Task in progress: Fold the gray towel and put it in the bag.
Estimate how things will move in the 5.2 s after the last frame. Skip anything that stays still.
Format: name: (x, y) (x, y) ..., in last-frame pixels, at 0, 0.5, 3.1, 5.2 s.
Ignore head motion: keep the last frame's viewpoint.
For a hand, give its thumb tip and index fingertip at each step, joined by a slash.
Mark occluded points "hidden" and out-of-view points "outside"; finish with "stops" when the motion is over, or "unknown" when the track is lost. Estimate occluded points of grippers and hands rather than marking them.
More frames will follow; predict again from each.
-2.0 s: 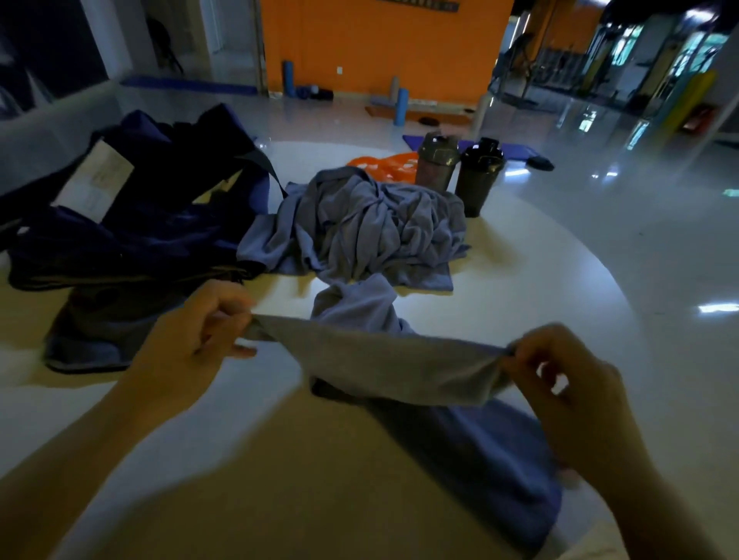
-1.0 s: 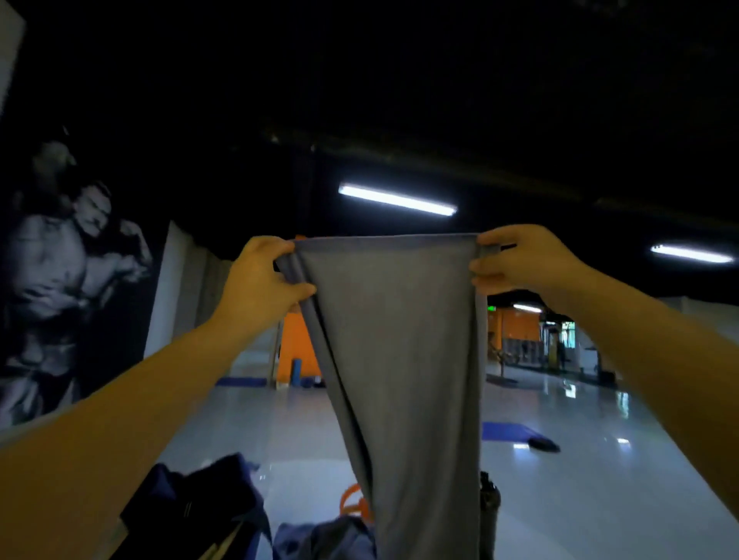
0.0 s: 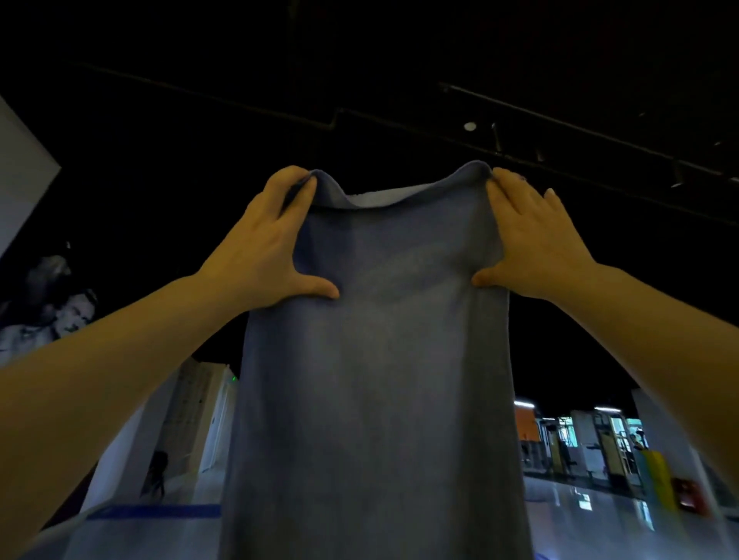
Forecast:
gray Yoga Fitness towel: (379, 387) (385, 546) hidden outside
left hand: (344, 291)/(310, 176) (351, 459)/(324, 366) unknown
right hand: (462, 274)/(485, 170) (445, 442)/(450, 363) unknown

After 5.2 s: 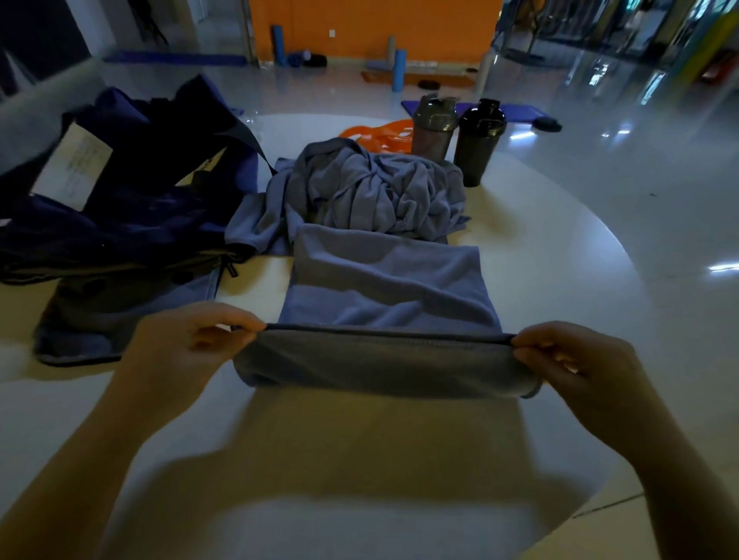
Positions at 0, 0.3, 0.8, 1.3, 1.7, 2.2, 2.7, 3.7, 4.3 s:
gray Yoga Fitness towel: (387, 318) (385, 326) (384, 324) (385, 324) (386, 315) (386, 80) (371, 74) (396, 293) (389, 360)
left hand: (256, 340)/(276, 335) (243, 346)/(257, 336) (240, 380)/(266, 347) (238, 391)/(255, 367) (237, 338)/(248, 323) outside outside (237, 88)/(242, 92) (301, 258)/(302, 235)
right hand: (520, 353)/(508, 345) (529, 390)/(503, 372) (535, 368)/(521, 365) (521, 380)/(528, 376) (529, 341)/(524, 336) outside outside (585, 104)/(574, 96) (467, 260)/(464, 256)

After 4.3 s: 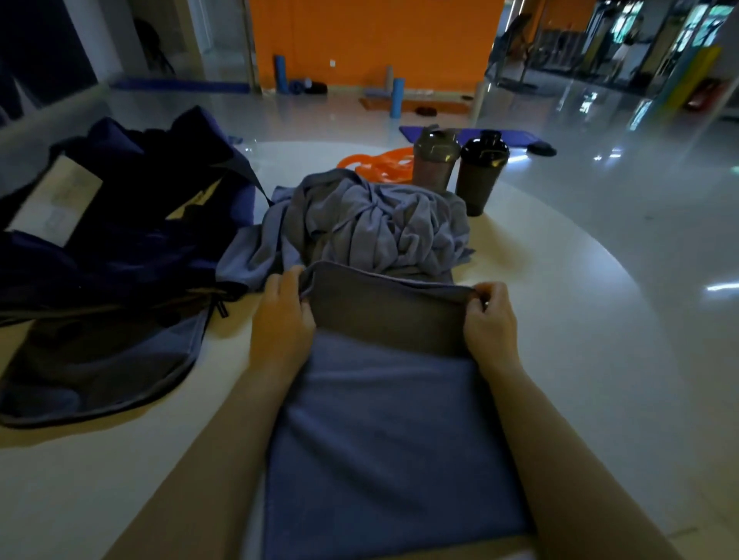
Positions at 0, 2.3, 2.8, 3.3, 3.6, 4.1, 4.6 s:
gray Yoga Fitness towel: (393, 410) (397, 477) (397, 468) (397, 458) (423, 489) (416, 487) (403, 490)
right hand: (475, 298)/(472, 295) outside/(560, 554) unknown

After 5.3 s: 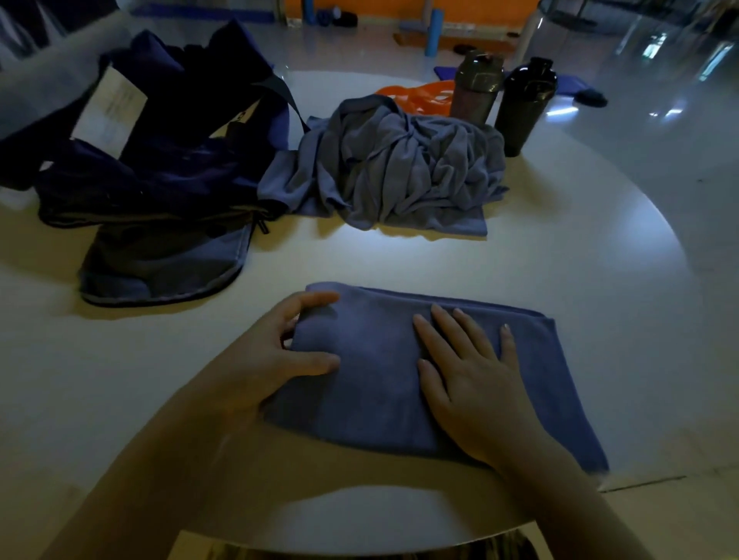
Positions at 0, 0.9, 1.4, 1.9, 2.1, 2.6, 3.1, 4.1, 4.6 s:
gray Yoga Fitness towel: (416, 375) (444, 362) (453, 365) (460, 368) (458, 367) (451, 353) (438, 406) (427, 416) (427, 416)
navy duffel bag: (167, 141) (167, 141) (167, 141) (167, 141) (167, 141) (167, 141) (167, 141) (167, 141) (186, 160)
left hand: (349, 364)/(344, 294) (459, 337)/(466, 277) (479, 391)/(477, 317) (484, 417)/(485, 328) (472, 403)/(470, 318) (436, 431)/(441, 363) (401, 299)/(392, 272) (316, 357)/(331, 301) (125, 184)/(133, 152)
right hand: (423, 359)/(416, 311) (458, 343)/(491, 285) (494, 348)/(517, 298) (501, 366)/(519, 308) (505, 416)/(485, 395) (524, 377)/(509, 352) (505, 305)/(509, 343) (409, 343)/(400, 270) (183, 200)/(170, 153)

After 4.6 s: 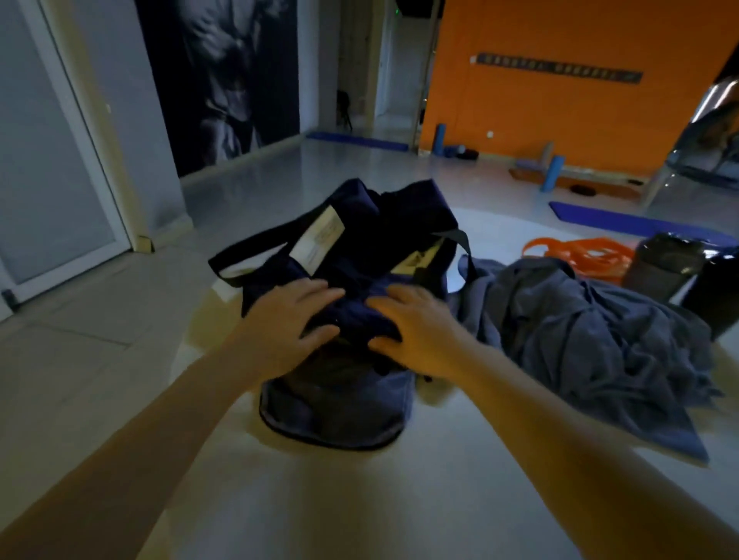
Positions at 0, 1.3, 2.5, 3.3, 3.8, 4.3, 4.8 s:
gray Yoga Fitness towel: outside outside outside outside outside hidden (430, 519)
navy duffel bag: (352, 277) outside outside outside outside outside (314, 504)
left hand: (341, 324)/(342, 287) outside outside unknown
right hand: (369, 336)/(367, 290) outside outside outside unknown

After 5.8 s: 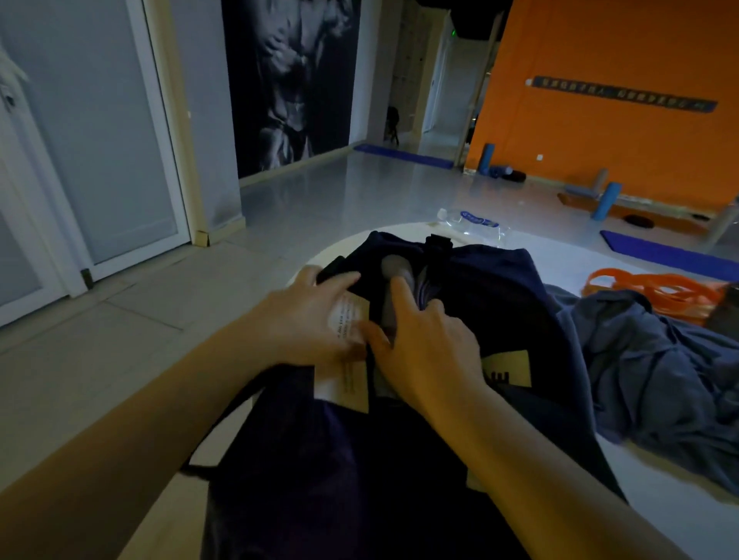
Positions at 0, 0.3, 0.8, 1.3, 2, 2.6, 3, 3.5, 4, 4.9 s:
gray Yoga Fitness towel: (393, 312) (398, 331) (396, 338) (388, 322) (394, 326) (389, 339) (450, 370) stops
navy duffel bag: (387, 416) (381, 428) (386, 432) (385, 425) (381, 430) (386, 439) (418, 458) (421, 433) (371, 311) (414, 307)
left hand: (374, 342)/(360, 266) (330, 320)/(350, 245) (325, 318)/(360, 236) (321, 324)/(352, 238) (335, 330)/(359, 244) (333, 341)/(355, 251) (372, 449)/(369, 339) (384, 506)/(365, 422) (345, 320)/(354, 302) (612, 462)/(592, 442)
right hand: (361, 321)/(395, 274) (365, 398)/(416, 325) (345, 376)/(379, 307) (339, 365)/(351, 309) (347, 347)/(363, 313) (357, 394)/(355, 345) (448, 526)/(436, 438) outside/(475, 457) (400, 352)/(407, 310) (729, 501)/(717, 460)

